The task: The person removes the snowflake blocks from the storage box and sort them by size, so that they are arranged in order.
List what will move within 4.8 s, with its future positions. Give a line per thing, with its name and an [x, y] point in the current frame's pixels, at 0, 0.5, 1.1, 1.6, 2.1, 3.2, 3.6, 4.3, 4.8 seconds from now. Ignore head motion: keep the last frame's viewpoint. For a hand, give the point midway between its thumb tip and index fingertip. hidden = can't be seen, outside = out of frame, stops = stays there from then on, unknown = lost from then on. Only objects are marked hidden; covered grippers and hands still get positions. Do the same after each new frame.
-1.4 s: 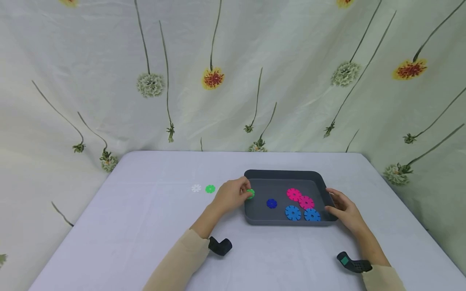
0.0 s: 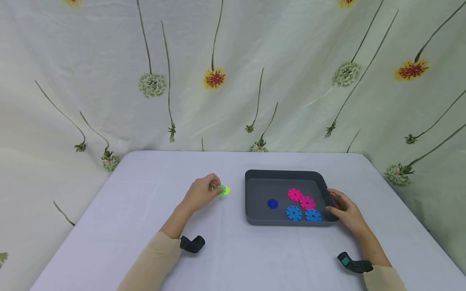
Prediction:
small green snowflake block: [222, 191] [209, 191] [198, 193] [188, 193] [184, 190] stops
left hand: [212, 188] [200, 188] [189, 190] [178, 190] [175, 187] [174, 185] [175, 183] [198, 185] [216, 186]

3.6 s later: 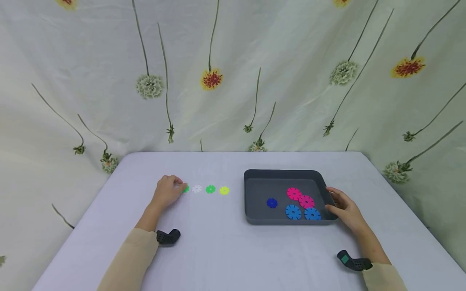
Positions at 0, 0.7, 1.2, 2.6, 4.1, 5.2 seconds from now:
small dark blue snowflake block: [272, 203] [272, 203] [272, 203] [272, 203] [272, 201] [258, 195]
left hand: [174, 184] [197, 185] [215, 186] [259, 196] [264, 198] [250, 194]

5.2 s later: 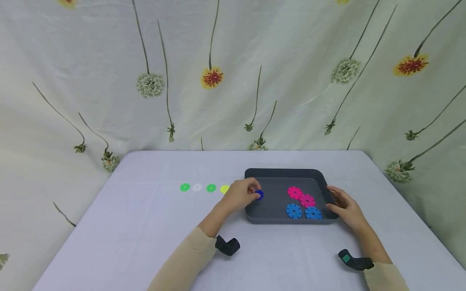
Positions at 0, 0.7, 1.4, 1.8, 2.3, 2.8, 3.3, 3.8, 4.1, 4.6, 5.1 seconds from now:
small dark blue snowflake block: [258, 194] [243, 192] [227, 189] [218, 190] [204, 191] [197, 189] [189, 189] [179, 186] [175, 186] stops
left hand: [250, 193] [235, 190] [219, 187] [210, 188] [196, 188] [188, 186] [180, 186] [170, 184] [166, 183] stops

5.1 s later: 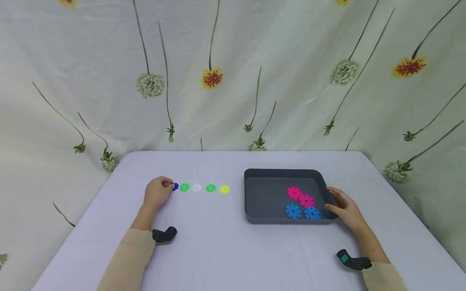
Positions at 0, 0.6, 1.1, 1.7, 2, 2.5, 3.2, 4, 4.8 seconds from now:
left hand: [163, 184] [176, 178] [191, 180] [205, 180] [210, 180] [221, 181] [236, 180] [257, 185] [273, 193]

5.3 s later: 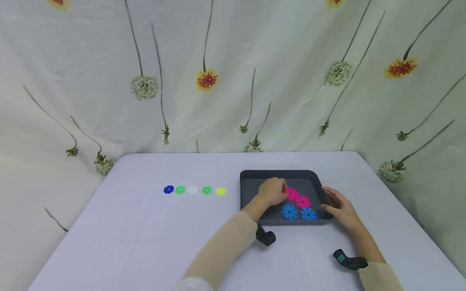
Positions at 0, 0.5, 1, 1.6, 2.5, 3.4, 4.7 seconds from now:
large pink snowflake block: [291, 194] [290, 193] [289, 191] [285, 188] [273, 190] [256, 194] [222, 199]
left hand: [277, 192] [282, 192] [279, 191] [273, 184] [262, 186] [245, 190] [212, 195]

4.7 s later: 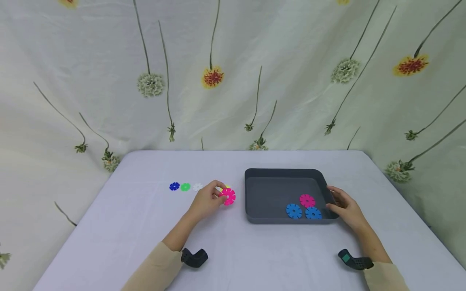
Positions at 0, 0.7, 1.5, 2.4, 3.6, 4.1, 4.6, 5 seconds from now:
left hand: [217, 193] [214, 200] [214, 200] [238, 190] [274, 199] [282, 202] [286, 208] [286, 211]

